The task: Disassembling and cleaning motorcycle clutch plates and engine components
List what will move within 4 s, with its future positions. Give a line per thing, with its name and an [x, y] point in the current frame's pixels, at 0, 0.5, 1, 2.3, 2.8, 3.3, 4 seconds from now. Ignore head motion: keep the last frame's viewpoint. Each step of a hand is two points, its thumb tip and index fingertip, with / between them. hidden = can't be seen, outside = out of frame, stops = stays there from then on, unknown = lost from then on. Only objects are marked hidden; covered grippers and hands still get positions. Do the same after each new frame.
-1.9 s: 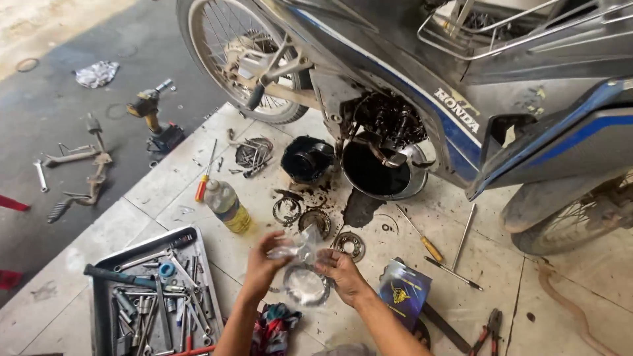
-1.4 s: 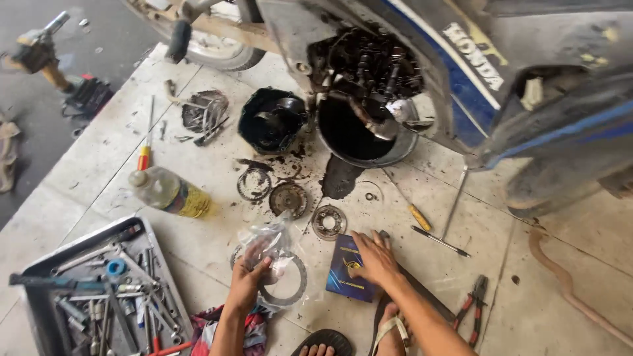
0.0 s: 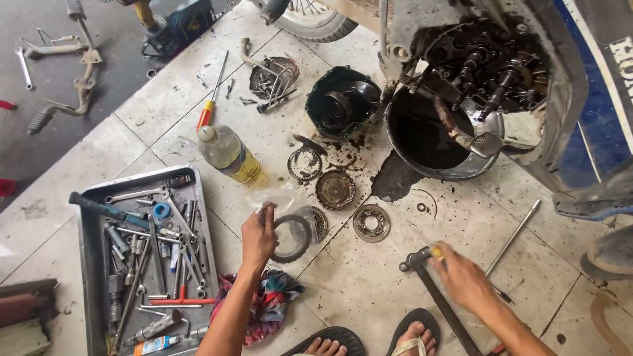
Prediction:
clear plastic bag: [282, 220] [300, 230] [275, 241] [293, 218] [309, 216] [315, 221] [311, 209]
yellow-handled screwdriver: [433, 253] [347, 253] [422, 250] [403, 273] [477, 305] stops
left hand: [273, 209]/[277, 207] [290, 216]/[296, 198] [249, 215]/[259, 198] [300, 197]/[291, 199] [307, 199]/[301, 205] [314, 212]/[310, 215] [303, 199]/[298, 203]
right hand: [434, 258]/[439, 244] [364, 271]/[357, 248] [451, 272]/[432, 246] [407, 288]/[403, 290] [362, 265]/[361, 240] [314, 257]/[322, 231] [310, 256]/[312, 254]

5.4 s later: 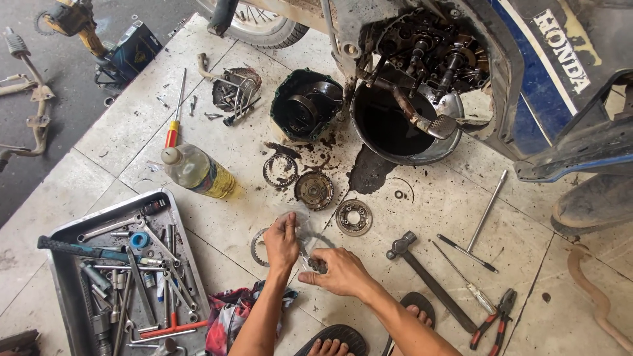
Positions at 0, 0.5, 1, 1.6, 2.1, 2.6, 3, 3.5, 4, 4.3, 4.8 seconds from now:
clear plastic bag: [303, 235] [238, 236] [164, 238] [124, 233] stops
grey clutch friction plate: hidden hidden [310, 250] [285, 231] [281, 227] [290, 229] [299, 229] stops
oily toothed steel clutch ring: [280, 169] [280, 169] [280, 169] [280, 169] [280, 169] [280, 169] [280, 169] [280, 169] [280, 172] [279, 172] [271, 156]
left hand: [294, 216]/[298, 215] [232, 246]/[212, 267] [287, 250]/[292, 250] [259, 250]/[254, 254] [264, 233]/[264, 227] [273, 239]/[276, 232] [272, 242]/[274, 233] [279, 215]/[278, 211] [271, 189]/[277, 187] [279, 176]/[279, 181] [261, 157]/[258, 158]
right hand: [298, 279]/[312, 257] [366, 252]/[366, 260] [318, 261]/[316, 252] [302, 229]/[300, 227] [305, 233]/[307, 226] [307, 243]/[310, 234] [343, 224]/[345, 211] [314, 223]/[316, 224] [341, 238]/[340, 232] [287, 291]/[284, 286] [256, 326]/[255, 325]

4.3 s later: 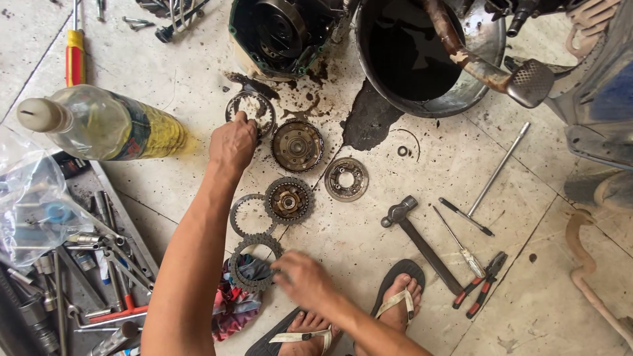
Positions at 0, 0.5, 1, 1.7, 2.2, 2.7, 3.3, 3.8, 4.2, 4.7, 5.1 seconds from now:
red patterned rag: [235, 302] [218, 304] [222, 300] [244, 286] [226, 330] [291, 275] [277, 288] [299, 248] [299, 235] [291, 227] [291, 253]
oily toothed steel clutch ring: [250, 115] [241, 100] [234, 123] [242, 124] [242, 134] [263, 236] [264, 254] [284, 281] [298, 257] [289, 280] [279, 281]
left hand: [250, 119]/[249, 123] [224, 99]/[219, 99] [219, 144]/[207, 143] [222, 135]/[224, 145] [221, 150]/[220, 149] [243, 259]/[247, 261] [232, 269]/[236, 281] [257, 286]/[258, 285] [267, 253]/[275, 238] [280, 263]/[285, 268] [275, 253]/[282, 251]
right hand: [276, 274]/[272, 266] [242, 312]/[242, 314] [227, 324]/[215, 316] [231, 323]/[232, 325] [243, 321]/[243, 312] [281, 281]/[253, 287] [296, 275]/[295, 259] [343, 220]/[322, 222] [330, 241]/[329, 225] [295, 269]/[296, 263] [293, 263]/[301, 252]

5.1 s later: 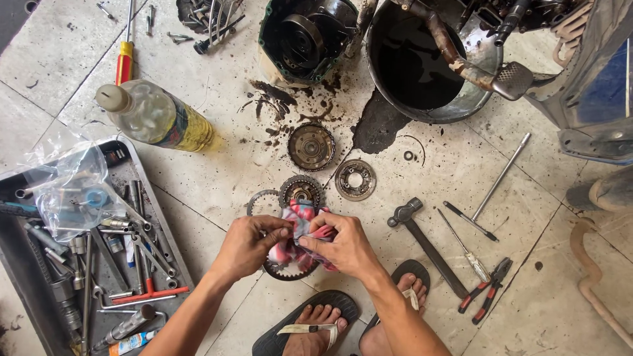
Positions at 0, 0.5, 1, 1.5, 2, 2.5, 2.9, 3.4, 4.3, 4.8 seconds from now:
red patterned rag: [301, 237] [304, 249] [332, 226] [303, 231] [309, 220] [273, 311] stops
grey clutch friction plate: [272, 245] [272, 245] [272, 245] [272, 245] [272, 245] [272, 245] [272, 245] [272, 245] [272, 240] [302, 199]
oily toothed steel clutch ring: [290, 254] [281, 217] [305, 237] [299, 202] [303, 203] [303, 201] [303, 197] [303, 197] [302, 197] hidden
left hand: [287, 232]/[293, 232] [255, 206]/[256, 200] [316, 211]/[321, 196] [266, 191]/[268, 175] [272, 197]/[277, 175] [286, 188]/[291, 174] [284, 200]/[277, 184] [307, 218]/[294, 180] [254, 248]/[249, 224] [285, 206]/[277, 186]
right hand: [303, 243]/[311, 234] [315, 230]/[322, 232] [322, 223]/[329, 220] [301, 233]/[307, 232] [315, 227]/[316, 222] [326, 216]/[331, 206] [321, 210]/[327, 199] [321, 207]/[327, 197] [290, 254]/[292, 239] [325, 204]/[328, 191]

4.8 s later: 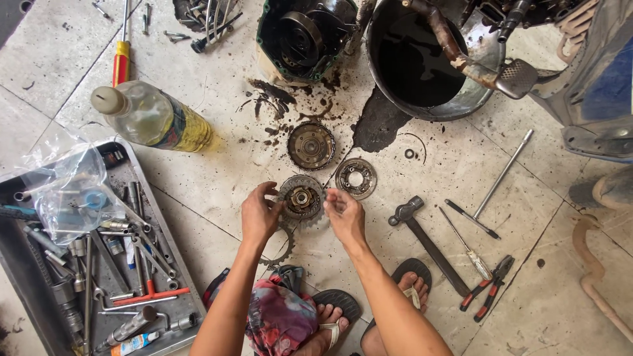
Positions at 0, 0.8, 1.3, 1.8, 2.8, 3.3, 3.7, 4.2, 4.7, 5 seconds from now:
thin toothed steel clutch ring: hidden hidden [269, 208] [267, 212] [298, 201] stops
left hand: [284, 206]/[276, 186] [271, 198]/[281, 181] [259, 220]/[257, 205] [251, 209]/[243, 196] [283, 203]/[268, 192] [282, 202]/[266, 191] [283, 205]/[267, 193] [282, 202]/[269, 190] [256, 243]/[250, 230] [257, 247]/[249, 229]
right hand: [325, 204]/[328, 191] [321, 207]/[324, 193] [319, 221]/[318, 209] [296, 248]/[295, 239] [318, 215]/[323, 204] [318, 213]/[322, 200] [318, 213]/[319, 200] [319, 214]/[321, 199] [293, 249]/[298, 246] [294, 250]/[302, 249]

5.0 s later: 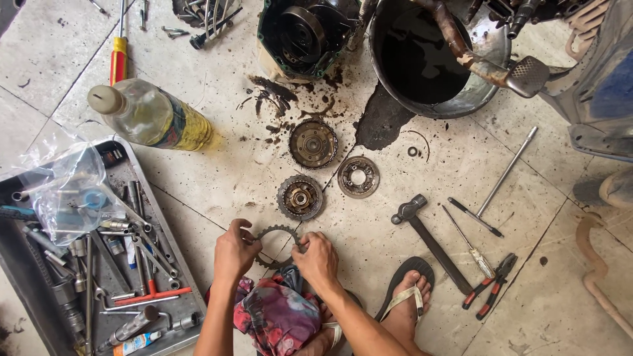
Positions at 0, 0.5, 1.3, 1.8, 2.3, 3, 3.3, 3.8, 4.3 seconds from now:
red patterned rag: [277, 313] [277, 313] [277, 313] [277, 313] [277, 313] [274, 313] [278, 313] [277, 310] [285, 297]
grey clutch friction plate: [277, 247] [299, 199] [300, 199] [297, 200] [297, 200] [297, 200] [297, 200] [297, 200] hidden
silver clutch pressure plate: [358, 177] [358, 177] [358, 177] [358, 177] [356, 177] [350, 228] [340, 239] [300, 248] [301, 198]
left hand: [258, 246]/[250, 228] [276, 203]/[269, 188] [272, 206]/[275, 188] [270, 206]/[279, 184] [271, 204]/[275, 180] [269, 334]/[270, 322] [264, 317]/[269, 306] [308, 284]/[296, 209] [310, 224]/[301, 173]
right hand: [295, 249]/[303, 248] [319, 207]/[323, 199] [322, 202]/[323, 194] [346, 189]/[356, 165] [349, 196]/[358, 153] [383, 239]/[335, 190] [366, 257]/[326, 197] [315, 261]/[295, 212] [293, 277]/[299, 260]

